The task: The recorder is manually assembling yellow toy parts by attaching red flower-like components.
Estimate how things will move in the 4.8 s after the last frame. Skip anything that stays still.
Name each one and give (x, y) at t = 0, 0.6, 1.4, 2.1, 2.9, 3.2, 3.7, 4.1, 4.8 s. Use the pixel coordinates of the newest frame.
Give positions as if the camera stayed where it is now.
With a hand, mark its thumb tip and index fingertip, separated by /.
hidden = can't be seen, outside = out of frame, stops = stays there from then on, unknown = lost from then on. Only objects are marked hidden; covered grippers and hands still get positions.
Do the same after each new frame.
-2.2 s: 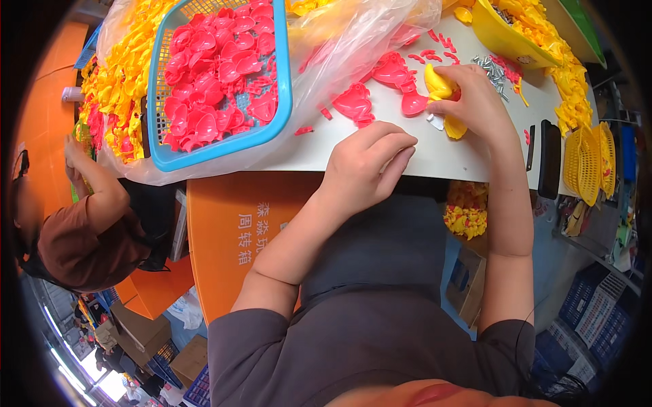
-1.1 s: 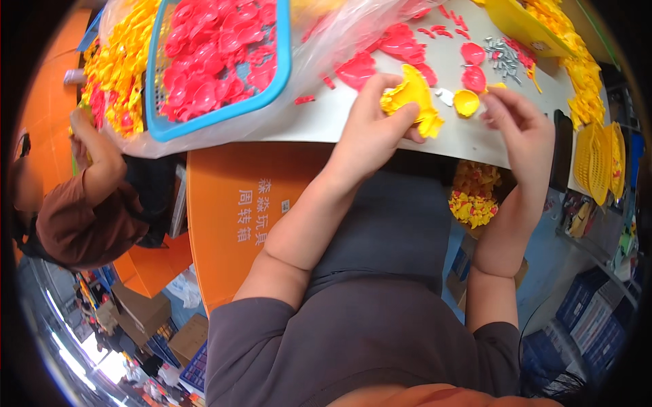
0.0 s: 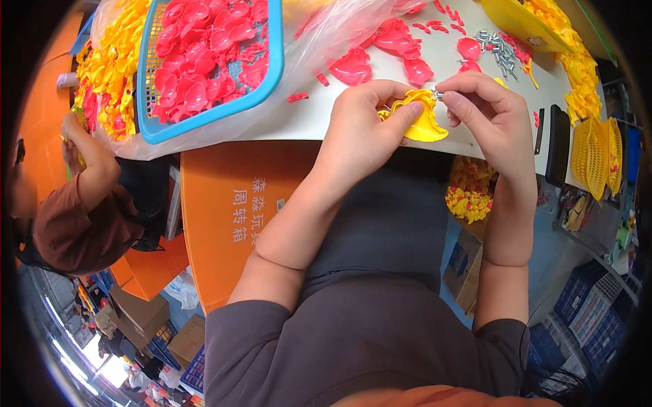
yellow toy shell half: (423, 116) (423, 119) (400, 121) (406, 124) (406, 126) (412, 126) (406, 120) (412, 119) (402, 126)
small metal spring pin: (436, 94) (435, 95) (412, 99) (437, 113) hidden hidden hidden hidden (423, 110)
red petal-shaped cup piece: (418, 71) (418, 71) (418, 71) (411, 105) (419, 104) (423, 104) (414, 108) (421, 106) (401, 103)
left hand: (422, 104)/(417, 98) (419, 109)/(413, 101) (398, 121)/(400, 108) (409, 121)/(407, 100) (393, 95)/(410, 100) (399, 92)/(416, 103) (410, 106)/(410, 105) (410, 105)/(408, 103) (397, 102)/(405, 101)
right hand: (450, 98)/(440, 90) (450, 107)/(443, 97) (441, 80)/(438, 69) (419, 105)/(417, 84) (431, 107)/(443, 108) (434, 105)/(449, 107) (423, 109)/(440, 108) (428, 108)/(441, 107) (468, 105)/(472, 97)

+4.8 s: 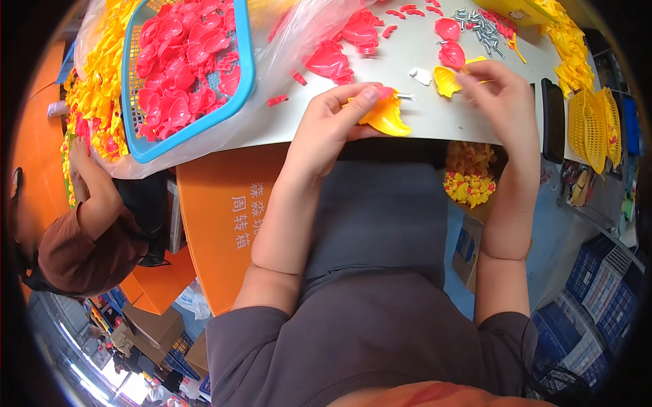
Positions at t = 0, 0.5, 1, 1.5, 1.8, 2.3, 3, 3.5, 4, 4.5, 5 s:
yellow toy shell half: (385, 116) (385, 101) (385, 102) (377, 98) (373, 97) (374, 93) (380, 96) (389, 104) (385, 106) (386, 108) (378, 46)
small metal spring pin: (404, 97) (381, 68) (380, 70) (370, 66) (364, 65) (365, 58) (375, 59) (387, 67) (380, 73) (381, 79) (365, 37)
red petal-shaped cup piece: (382, 93) (366, 90) (364, 92) (355, 91) (352, 89) (358, 79) (366, 82) (376, 90) (365, 97) (366, 99) (365, 66)
small red ridged strip: (389, 32) (389, 32) (389, 32) (389, 32) (387, 37) (369, 67) (377, 70) (390, 80) (391, 82) (394, 88) (372, 21)
left hand: (377, 92)/(386, 90) (362, 84)/(379, 78) (359, 87)/(375, 81) (350, 85)/(366, 76) (348, 83)/(361, 75) (352, 78)/(367, 68) (359, 78)/(374, 70) (370, 84)/(383, 76) (357, 92)/(370, 84) (356, 95)/(368, 86) (377, 78)/(352, 34)
right hand: (452, 87)/(456, 78) (452, 74)/(455, 62) (445, 30)/(450, 24) (394, 24)/(398, 14) (394, 30)/(396, 24) (390, 77)/(393, 68) (399, 81)/(400, 72) (408, 92)/(407, 85) outside outside (499, 48)/(443, 3)

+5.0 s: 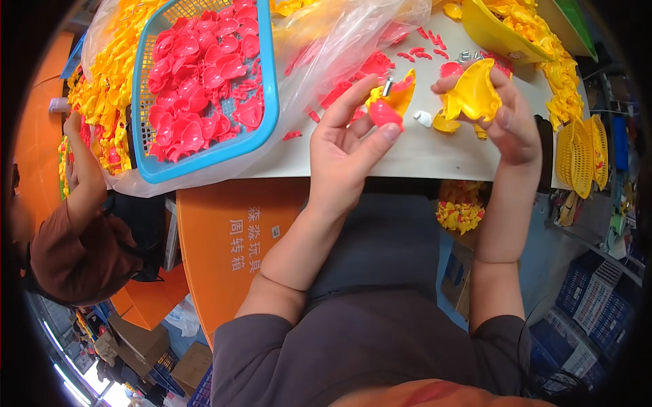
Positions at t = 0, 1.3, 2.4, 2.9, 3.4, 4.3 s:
yellow toy shell half: (398, 97) (419, 125) (425, 126) (405, 134) (418, 153) (426, 139)
small metal spring pin: (388, 86) (451, 137) (449, 146) (382, 152) (392, 151) (408, 149)
red petal-shaped cup piece: (384, 114) (426, 155) (424, 161) hidden hidden (437, 149)
small red ridged strip: (405, 81) (438, 114) (440, 124) (392, 137) (397, 137) (405, 138)
yellow toy shell half: (473, 92) (437, 110) (440, 114) (420, 135) (422, 140) (439, 131)
left hand: (396, 128)/(375, 80) (426, 160)/(422, 125) (424, 163)/(428, 135) (415, 140)/(401, 107) (408, 159)/(404, 125) (428, 173)/(417, 114)
right hand: (505, 108)/(458, 55) (444, 158)/(435, 97) (433, 168)/(433, 108) (408, 157)/(418, 106) (423, 173)/(433, 125) (457, 115)/(435, 125)

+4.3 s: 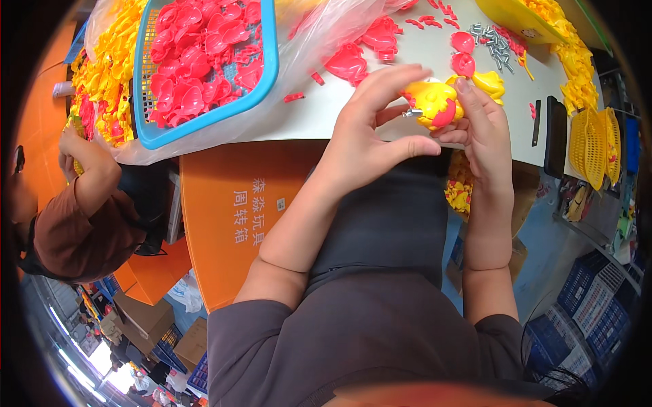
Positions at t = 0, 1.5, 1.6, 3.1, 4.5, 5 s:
yellow toy shell half: (432, 104) (435, 130) (436, 130) (417, 107) (417, 97) (425, 87)
small metal spring pin: (413, 113) (399, 113) (398, 113) (397, 79) (395, 62) (395, 66)
red petal-shaped cup piece: (444, 114) (436, 122) (436, 122) (405, 99) (413, 89) (414, 86)
yellow toy shell half: (445, 96) (437, 107) (437, 107) (428, 106) (421, 94) (434, 79)
left hand: (433, 135)/(421, 73) (424, 136)/(419, 93) (424, 138)/(419, 92) (421, 107)/(406, 86) (419, 117)/(408, 58) (409, 90)/(412, 47)
right hand: (464, 79)/(442, 90) (445, 149)/(451, 103) (445, 148)/(452, 103) (445, 125)/(445, 96) (428, 113)/(427, 82) (455, 92)/(455, 72)

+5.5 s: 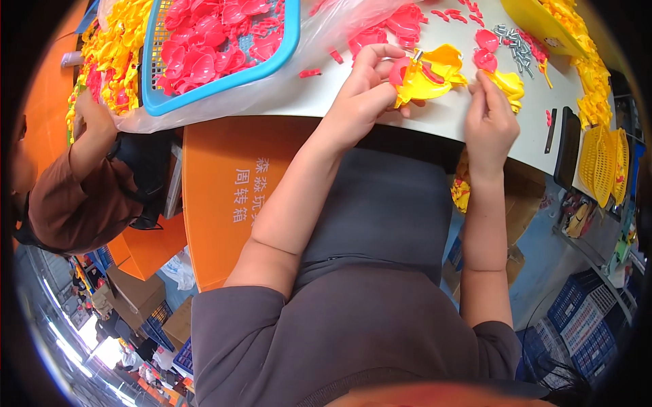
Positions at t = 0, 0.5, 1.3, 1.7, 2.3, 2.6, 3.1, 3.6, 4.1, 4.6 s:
yellow toy shell half: (418, 84) (424, 114) (427, 153) (439, 167) (438, 153) (429, 144) (420, 134) (426, 131) (436, 149) (440, 145)
small metal spring pin: (417, 56) (441, 85) (451, 129) (458, 140) (447, 124) (436, 111) (434, 109) (440, 115) (456, 122) (452, 116)
red petal-shaped cup piece: (398, 71) (409, 91) (416, 127) (427, 143) (422, 134) (411, 127) (409, 125) (410, 131) (430, 139) (423, 128)
small red ridged strip: (432, 74) (440, 113) (441, 155) (451, 165) (448, 148) (436, 138) (433, 128) (438, 135) (445, 138) (452, 141)
thin dark knife: (550, 131) (550, 131) (544, 143) (538, 149) (469, 154) (442, 137) (422, 113) (427, 118) (451, 103) (480, 120)
left hand: (393, 93)/(405, 55) (419, 106)/(417, 75) (417, 131)/(427, 116) (426, 149)/(430, 132) (421, 135)/(421, 116) (411, 127)/(409, 110) (411, 124)/(407, 110) (410, 130)/(409, 110) (431, 133)/(428, 117) (421, 127)/(423, 105)
right hand: (479, 87)/(479, 73) (556, 136)/(559, 139) (529, 145)/(545, 153) (525, 161)/(540, 158) (477, 172)/(507, 155) (452, 168)/(462, 159) (433, 150)/(439, 141) (434, 155)/(440, 145) (450, 144)/(459, 141) (485, 145)/(497, 145)

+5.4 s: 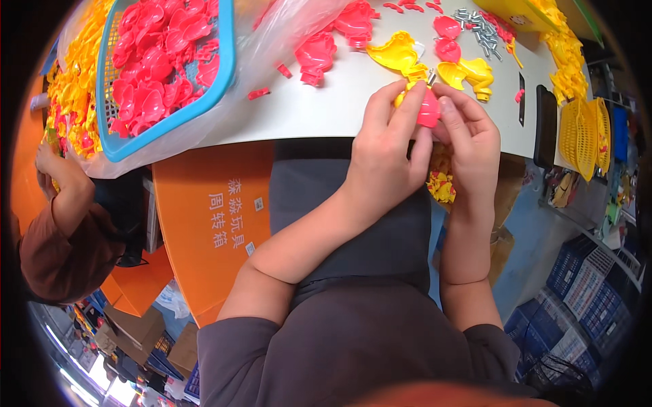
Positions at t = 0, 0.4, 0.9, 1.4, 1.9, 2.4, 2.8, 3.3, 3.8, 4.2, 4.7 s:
yellow toy shell half: (410, 98) (389, 103) (383, 100) (391, 122) (387, 125) (400, 124) (407, 111) (397, 112) (405, 117) (406, 115) (417, 117)
small metal spring pin: (431, 77) (412, 75) hidden hidden hidden hidden hidden hidden hidden hidden hidden
red petal-shaped cup piece: (428, 109) (402, 102) (404, 95) (397, 99) (397, 102) (412, 103) (422, 92) (413, 92) (416, 93) (425, 104) (440, 111)
small red ridged strip: hidden hidden (407, 121) (408, 141) (403, 149) (415, 147) (420, 131) (414, 135) (423, 138) (422, 143) (434, 147)
left hand: (416, 122)/(422, 84) (396, 118)/(387, 72) (396, 121)/(394, 83) (385, 116)/(399, 101) (383, 118)/(398, 113) (396, 114)/(409, 100) (399, 107)/(413, 86) (391, 102)/(408, 96) (400, 108)/(415, 103) (407, 110)/(419, 100) (419, 118)/(431, 105)
right hand: (441, 98)/(433, 89) (425, 105)/(423, 85) (414, 93)/(417, 86) (420, 103)/(427, 97) (407, 106)/(429, 108) (422, 106)/(446, 116) (430, 93)/(444, 93) (416, 92)/(432, 86) (415, 94)/(434, 92) (421, 105)/(424, 91) (439, 112)/(438, 94)

